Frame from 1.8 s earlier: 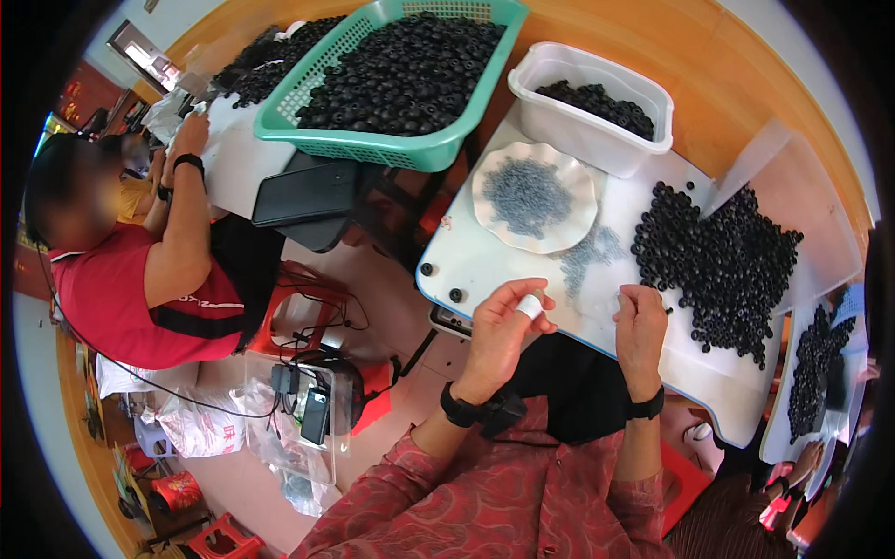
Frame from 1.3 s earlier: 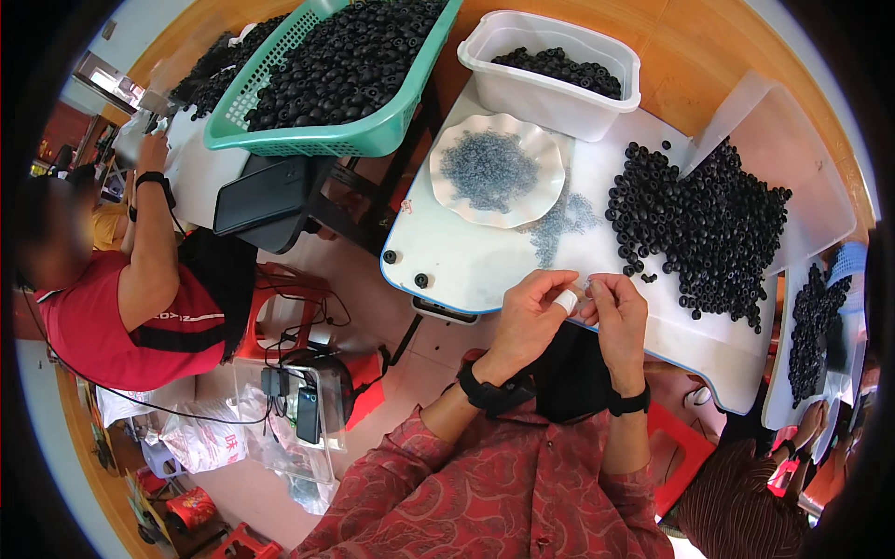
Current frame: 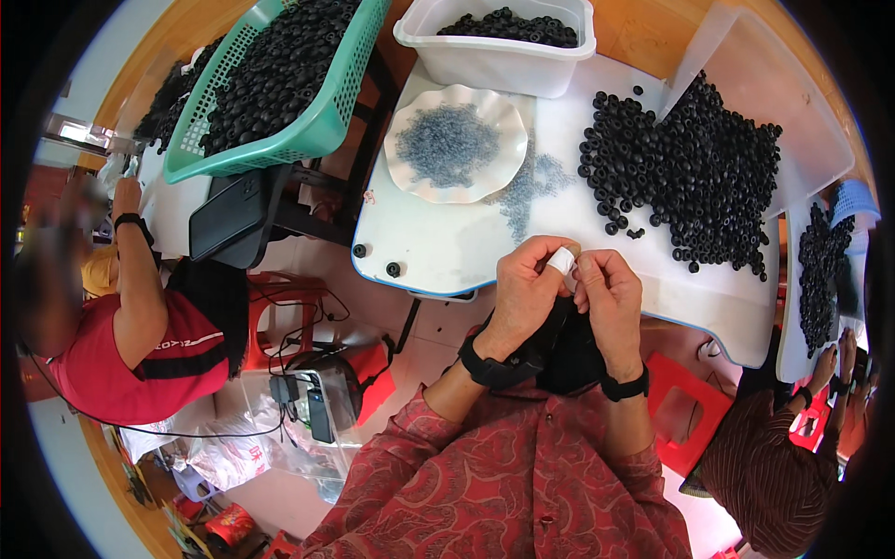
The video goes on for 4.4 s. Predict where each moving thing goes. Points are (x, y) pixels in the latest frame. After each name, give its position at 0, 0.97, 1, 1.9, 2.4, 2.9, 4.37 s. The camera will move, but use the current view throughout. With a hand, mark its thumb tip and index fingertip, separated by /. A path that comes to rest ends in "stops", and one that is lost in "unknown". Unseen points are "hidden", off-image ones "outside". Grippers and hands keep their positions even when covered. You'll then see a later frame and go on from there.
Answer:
left hand: (568, 254)/(573, 246) (558, 237)/(566, 220) (561, 245)/(571, 228) (566, 270)/(574, 265) (563, 268)/(570, 265) stops
right hand: (585, 259)/(577, 266) (602, 266)/(596, 264) (603, 266)/(596, 264) (640, 256)/(638, 253) (646, 248)/(649, 236) (622, 260)/(626, 249) (630, 234)/(634, 216)

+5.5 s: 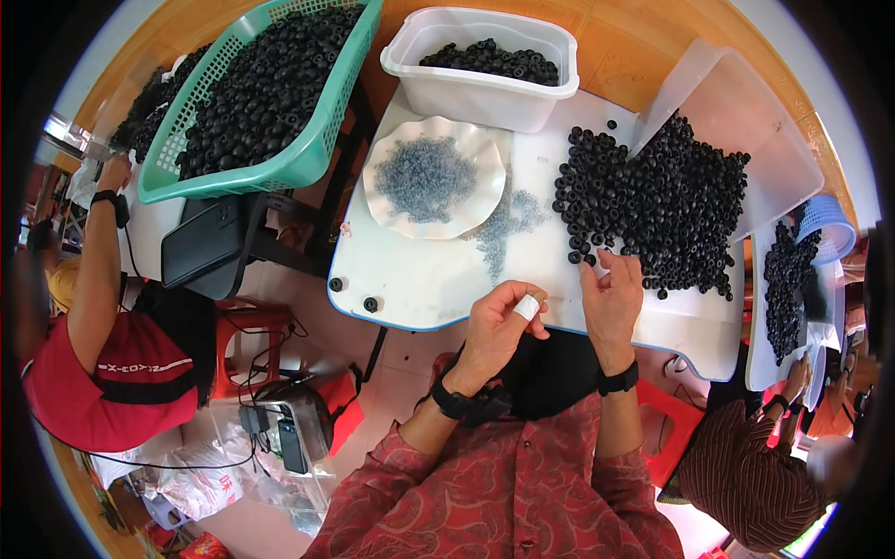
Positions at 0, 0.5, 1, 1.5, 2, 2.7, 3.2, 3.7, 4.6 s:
black plastic wheel: (590, 259) (573, 287) (553, 308) stops
right hand: (589, 267)/(600, 257) (576, 296)/(576, 281) (555, 319)/(554, 297) (552, 319)/(552, 295) (552, 321)/(554, 293) (551, 325)/(552, 303) (549, 323)/(554, 298) (551, 322)/(554, 301) (550, 323)/(559, 307)

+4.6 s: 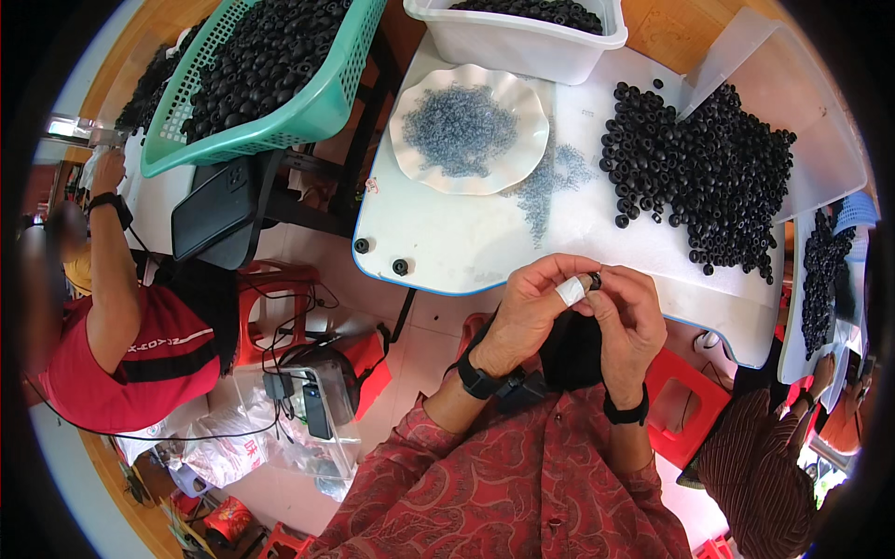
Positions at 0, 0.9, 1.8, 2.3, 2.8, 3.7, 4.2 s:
right hand: (595, 293)/(606, 277) (598, 296)/(604, 289) (597, 295)/(602, 291) (608, 294)/(614, 287) (601, 293)/(603, 287) (601, 298)/(604, 290) (666, 241)/(665, 234)

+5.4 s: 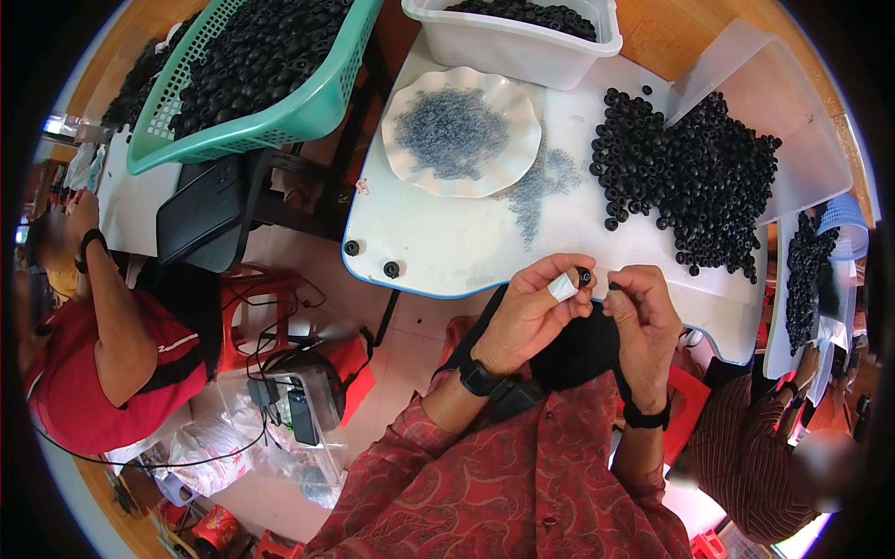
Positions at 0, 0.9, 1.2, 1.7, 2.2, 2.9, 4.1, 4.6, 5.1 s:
black plastic wheel: (583, 277) (592, 287) (591, 288) (585, 284) (592, 287) (596, 289) (593, 290) stops
small black plastic hub: (614, 288) (601, 302) (598, 301) (603, 299) (601, 300) (615, 296) (611, 290) (597, 304) (599, 303)
right hand: (617, 291)/(617, 279) (606, 306)/(604, 294) (605, 304)/(603, 295) (605, 306)/(607, 292) (600, 309)/(604, 298) (615, 304)/(616, 289) (613, 298)/(611, 283) (602, 308)/(604, 297) (602, 307)/(601, 299)

